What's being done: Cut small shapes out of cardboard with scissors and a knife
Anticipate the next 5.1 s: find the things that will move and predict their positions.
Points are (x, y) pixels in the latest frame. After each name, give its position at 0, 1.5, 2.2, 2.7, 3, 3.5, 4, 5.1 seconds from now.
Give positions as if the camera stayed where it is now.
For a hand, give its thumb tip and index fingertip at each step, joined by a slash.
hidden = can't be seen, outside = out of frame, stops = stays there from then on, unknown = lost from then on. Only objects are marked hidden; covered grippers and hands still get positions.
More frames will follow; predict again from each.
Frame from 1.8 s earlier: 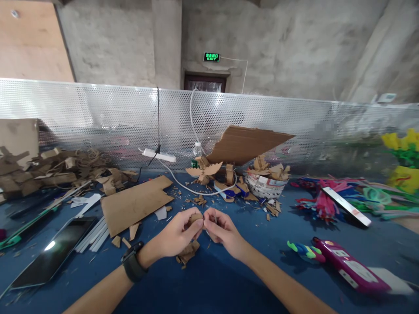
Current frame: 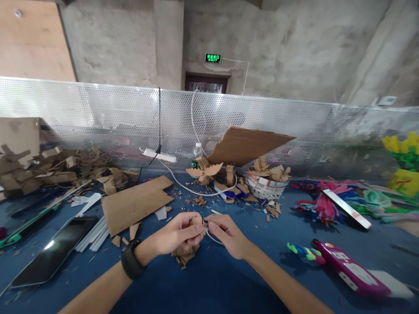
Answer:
small cardboard cutout: (198, 222) (201, 230) (202, 230) (197, 222) (201, 221) (199, 216) (200, 218) (196, 216)
slim craft knife: (206, 223) hidden hidden (216, 221) (220, 225) (221, 222) (221, 222) (218, 216)
left hand: (206, 225)/(194, 233) (211, 236)/(202, 245) (212, 235)/(204, 245) (209, 221)/(200, 234) (205, 213)/(199, 227) (206, 213)/(199, 228) (206, 215)/(199, 231) (205, 216)/(200, 224)
right hand: (207, 222)/(221, 235) (212, 233)/(215, 250) (213, 234)/(210, 253) (216, 232)/(217, 236) (203, 226)/(210, 230) (205, 219)/(206, 222) (203, 221)/(205, 222) (208, 217)/(211, 224)

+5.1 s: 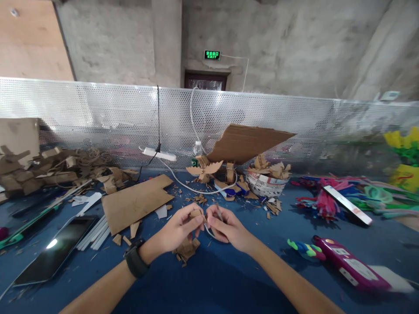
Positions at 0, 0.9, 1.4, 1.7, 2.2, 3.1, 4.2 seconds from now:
right hand: (208, 215)/(212, 222) (204, 218)/(218, 227) (201, 221)/(209, 223) (204, 215)/(205, 219) (203, 220)/(208, 227) (206, 215)/(212, 223) (206, 215)/(196, 221)

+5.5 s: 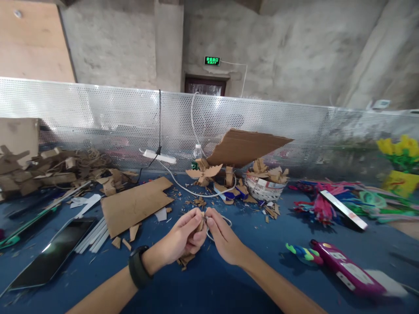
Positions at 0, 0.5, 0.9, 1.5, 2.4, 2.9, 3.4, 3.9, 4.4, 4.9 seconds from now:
right hand: (208, 217)/(204, 227) (207, 217)/(203, 227) (208, 216)/(201, 226) (208, 216)/(204, 226) (209, 216)/(201, 224) (209, 216)/(203, 226) (209, 215)/(199, 224) (213, 209)/(204, 215) (206, 217)/(202, 219) (211, 211)/(209, 216)

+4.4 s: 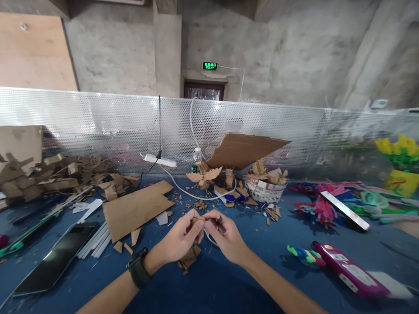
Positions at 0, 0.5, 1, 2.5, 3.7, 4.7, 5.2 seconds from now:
slim craft knife: (217, 223) (218, 226) (219, 224) (219, 219) (212, 228) (219, 234) (220, 242)

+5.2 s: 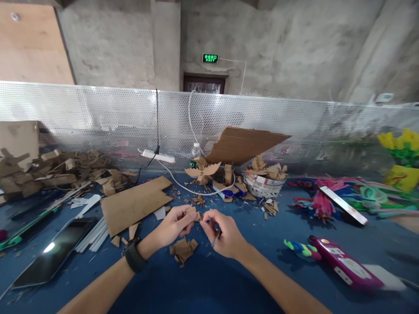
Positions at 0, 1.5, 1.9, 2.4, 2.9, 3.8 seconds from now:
small cardboard cutout: (194, 215) (201, 217) (200, 216) (197, 217) (197, 223) (193, 230)
slim craft knife: (217, 236) (222, 214) (217, 220) (215, 217) (218, 222) (218, 226)
left hand: (200, 211)/(189, 223) (202, 217)/(194, 231) (202, 219)/(194, 231) (202, 219)/(197, 227) (199, 217)/(198, 231) (198, 217)/(188, 236)
right hand: (202, 222)/(202, 224) (208, 205)/(207, 221) (202, 214)/(204, 222) (203, 216)/(202, 217) (205, 218)/(203, 222) (198, 226)/(199, 228)

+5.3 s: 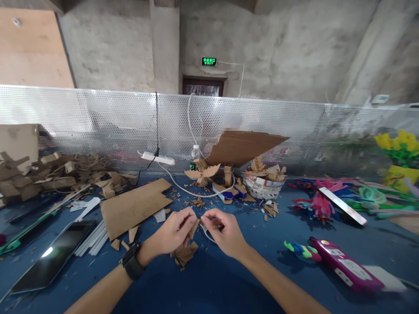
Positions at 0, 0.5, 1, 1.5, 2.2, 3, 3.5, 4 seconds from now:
small cardboard cutout: (194, 227) (193, 225) (200, 211) (196, 213) (186, 242) stops
slim craft knife: (217, 224) (213, 228) (217, 219) (220, 222) (215, 203) (216, 206) (215, 207) (219, 202)
notched flat cardboard sheet: (134, 208) (134, 208) (134, 208) (134, 208) (134, 208) (140, 203) hidden hidden
left hand: (197, 216)/(193, 229) (196, 213)/(194, 221) (198, 216)/(197, 210) (198, 221)/(195, 213) (185, 252)/(184, 241) (141, 203)/(136, 199) unknown
right hand: (203, 216)/(205, 224) (196, 225)/(200, 236) (204, 213)/(211, 225) (207, 214)/(216, 228) (213, 204)/(209, 210) (218, 211)/(213, 214) (219, 213)/(213, 214) (223, 208)/(218, 205)

